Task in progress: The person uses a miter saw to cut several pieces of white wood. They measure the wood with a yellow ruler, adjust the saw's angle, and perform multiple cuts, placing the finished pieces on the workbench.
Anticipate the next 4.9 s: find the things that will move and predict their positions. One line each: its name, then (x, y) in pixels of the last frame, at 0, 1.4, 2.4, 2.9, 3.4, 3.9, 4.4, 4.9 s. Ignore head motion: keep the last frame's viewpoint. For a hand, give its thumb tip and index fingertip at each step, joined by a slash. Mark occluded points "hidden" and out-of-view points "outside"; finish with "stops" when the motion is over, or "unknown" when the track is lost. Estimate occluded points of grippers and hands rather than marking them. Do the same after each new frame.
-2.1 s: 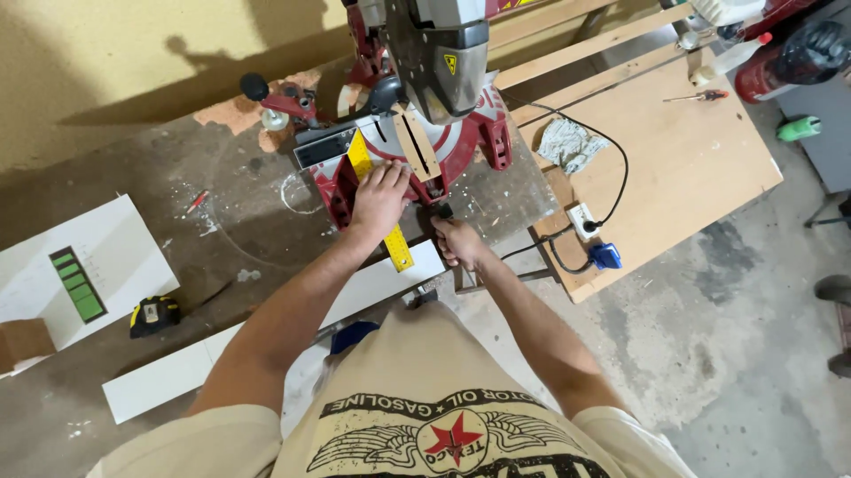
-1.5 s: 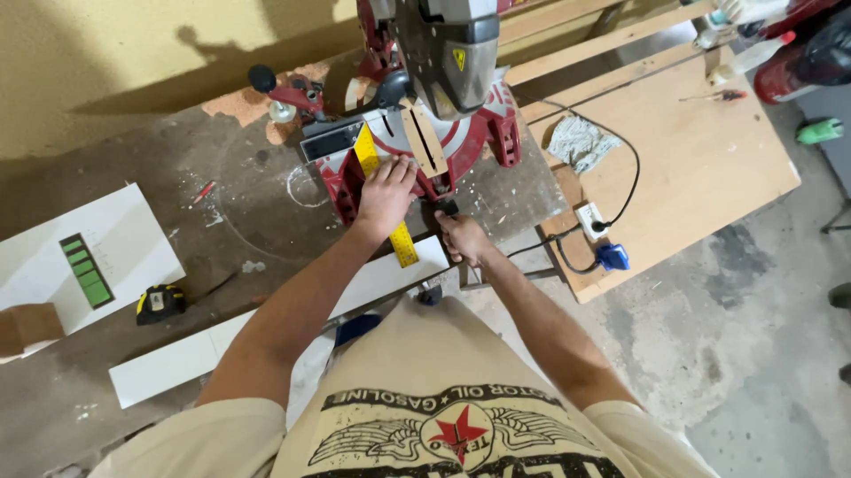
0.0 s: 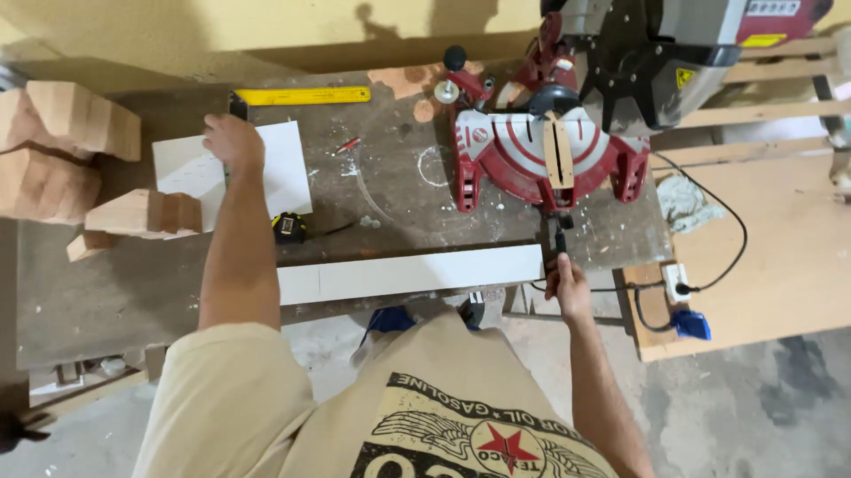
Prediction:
long white board: (399, 275) (533, 174) (567, 167) (580, 147) (602, 152) (642, 156) stops
red and silver miter saw: (618, 93) (618, 93) (618, 93) (618, 93) (623, 90) (629, 86) (591, 114) (590, 116)
left hand: (245, 124)/(225, 123) (466, 201)/(470, 159) (491, 158)/(495, 136) (507, 153)/(510, 127) (512, 156)/(505, 128) (512, 155)/(503, 127) (506, 160)/(502, 128) (505, 157)/(501, 129)
right hand: (564, 254)/(550, 268) (541, 243)/(546, 252) (616, 188)/(631, 161) (628, 165)/(649, 143) unknown

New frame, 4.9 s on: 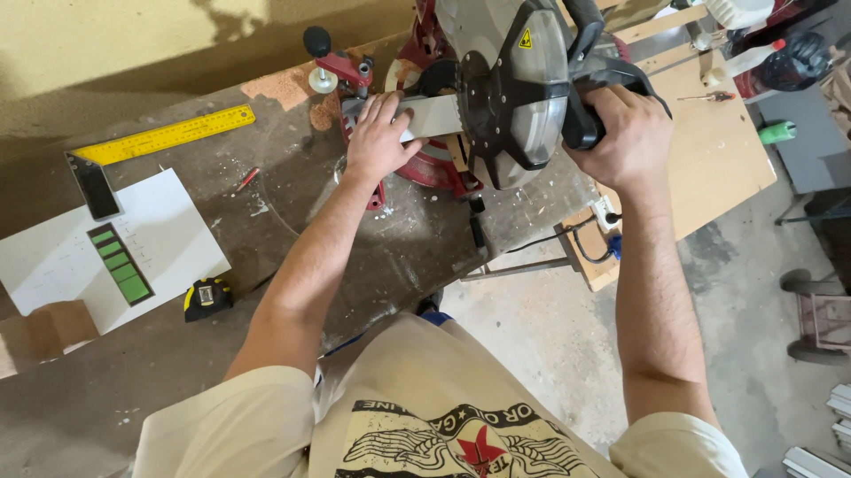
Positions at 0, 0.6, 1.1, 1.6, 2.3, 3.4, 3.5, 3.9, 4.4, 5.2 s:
long white board: (545, 102) (546, 103) (547, 103) (549, 104) (549, 106) (548, 102) (549, 101) (549, 101) (543, 108) (554, 123)
left hand: (423, 145)/(410, 115) (422, 145)/(409, 116) (422, 145)/(409, 117) (422, 144)/(410, 119) (422, 146)/(410, 118) (419, 145)/(410, 117) (418, 145)/(411, 117) (419, 143)/(410, 118) (417, 143)/(410, 116) (406, 153)/(391, 123)
right hand: (567, 124)/(584, 105) (566, 125)/(583, 112) (566, 126)/(581, 111) (563, 129)/(580, 106) (566, 125)/(582, 107) (563, 149)/(576, 125) (561, 149)/(574, 128) (555, 154)/(568, 137) (544, 159)/(550, 139) (546, 160)/(551, 140)

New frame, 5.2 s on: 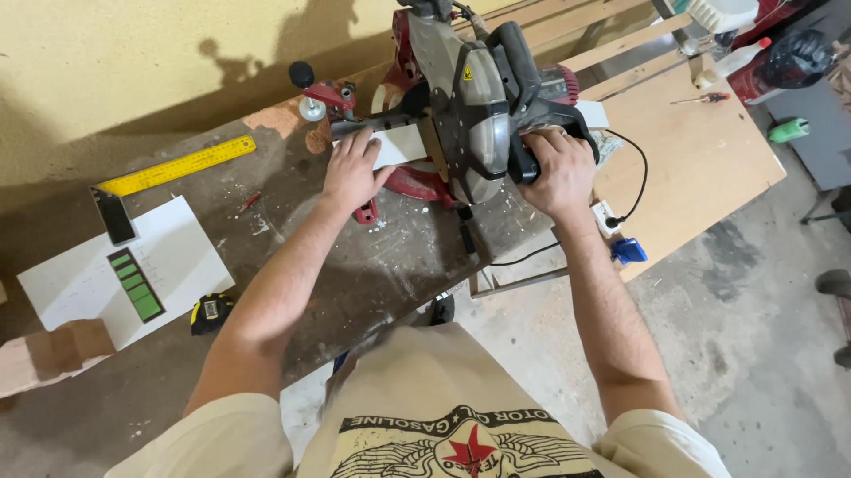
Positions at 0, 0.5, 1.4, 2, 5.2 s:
long white board: (519, 127) (519, 127) (519, 127) (557, 113) (305, 356)
short white board piece: (392, 146) (380, 164) (409, 260) (454, 258) (401, 205)
red and silver miter saw: (468, 117) (468, 114) (468, 117) (488, 114) (469, 57)
left hand: (394, 168)/(379, 142) (381, 191)/(363, 145) (405, 277)/(384, 248) (572, 179)/(576, 169) (389, 232)/(388, 191)
right hand: (520, 161)/(520, 143) (522, 152)/(525, 141) (518, 171)/(523, 140) (512, 189)/(527, 143) outside

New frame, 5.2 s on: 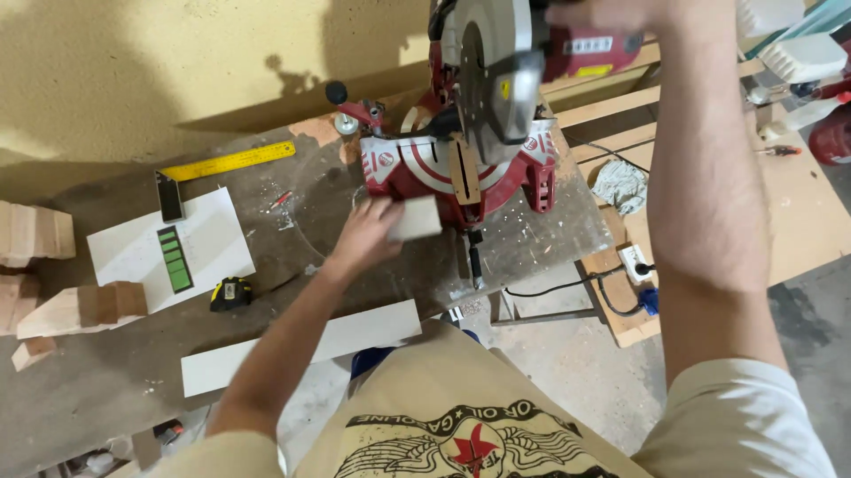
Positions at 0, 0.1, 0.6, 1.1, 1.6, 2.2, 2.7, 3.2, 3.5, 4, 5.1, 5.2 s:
short white board piece: (406, 220) (407, 190) (401, 164) (405, 158) (407, 160) (418, 161) stops
red and silver miter saw: (488, 90) (491, 94) (493, 139) (499, 142) (501, 142) (501, 137) (500, 93) (495, 89) stops
red hold-down clamp with black knob: (352, 110) (352, 110) (352, 110) (352, 110) (352, 110) (352, 110) (352, 110) (352, 110) (352, 110) (349, 109) (390, 129) (391, 127)
left hand: (400, 245)/(403, 206) (404, 216)/(408, 179) (396, 186)/(380, 169) (406, 182)/(389, 167) (407, 183)/(393, 166) (414, 185)/(411, 164) (409, 183)/(409, 159) (408, 183)/(407, 159) (405, 178)/(407, 161) (337, 90)/(320, 89) (414, 134)/(397, 137) (410, 130)/(398, 135)
right hand: (545, 20)/(560, 14) (544, 60)/(554, 28) (531, 208)/(536, 172) (521, 209)/(532, 178) (522, 209)/(531, 181) (536, 201)/(541, 167) (569, 34)/outside unknown

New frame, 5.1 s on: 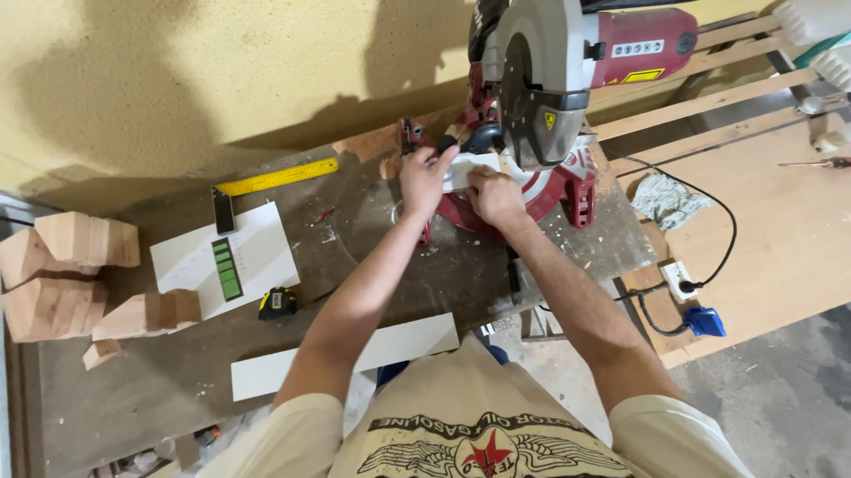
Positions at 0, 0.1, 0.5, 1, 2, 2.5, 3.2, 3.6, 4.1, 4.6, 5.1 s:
red hold-down clamp with black knob: (433, 146) (435, 144) (435, 144) (435, 146) (433, 149) (435, 146) (446, 145) (444, 144) (448, 142) (457, 140) (438, 152)
left hand: (458, 151)/(441, 154) (455, 147)/(441, 152) (411, 142)/(417, 157) (435, 142)/(416, 139) (423, 158)/(411, 154) (460, 163)/(448, 152) (489, 140)/(473, 156) (470, 115)/(461, 141) (474, 120)/(466, 140) (490, 163)/(477, 152) (245, 374)/(225, 375)
right hand: (468, 194)/(470, 185) (468, 195)/(469, 185) (469, 193)/(467, 181) (468, 196)/(468, 180) (468, 197)/(468, 180) (466, 197)/(467, 178) (465, 197)/(468, 177) (465, 194)/(460, 160) (463, 193)/(466, 172) (463, 188)/(461, 162) (399, 370)/(389, 322)

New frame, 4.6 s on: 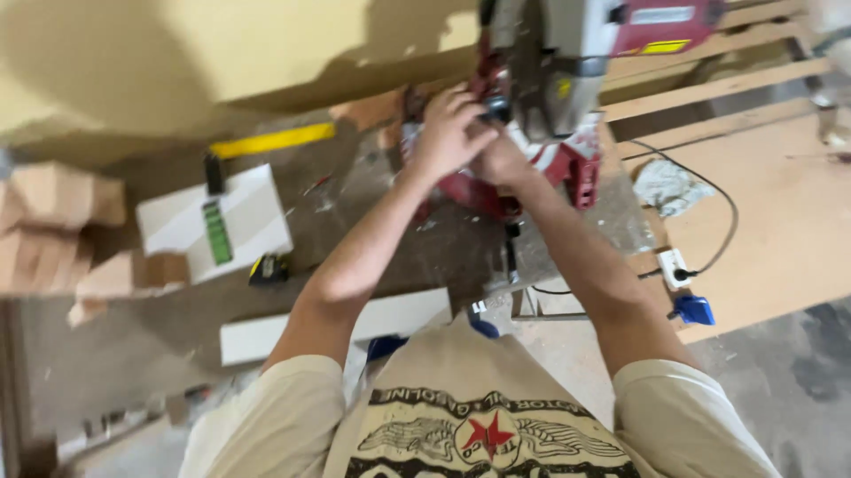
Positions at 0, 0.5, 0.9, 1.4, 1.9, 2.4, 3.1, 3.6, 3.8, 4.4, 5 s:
long white board: (339, 325) (340, 329) (374, 302) (500, 222) (540, 181) (544, 177) stops
red hold-down clamp with black knob: (459, 109) (438, 121) stops
left hand: (492, 134)/(479, 121) (234, 342)/(214, 342) (256, 326)/(234, 302) (389, 232)/(369, 198) (445, 204)/(425, 178) (459, 203)/(427, 168) stops
right hand: (463, 161)/(462, 133) (390, 343)/(382, 296) (443, 319)/(436, 278) (564, 240)/(571, 235) (587, 195)/(594, 182) (519, 210)/(525, 155) (513, 203)/(508, 158) stops

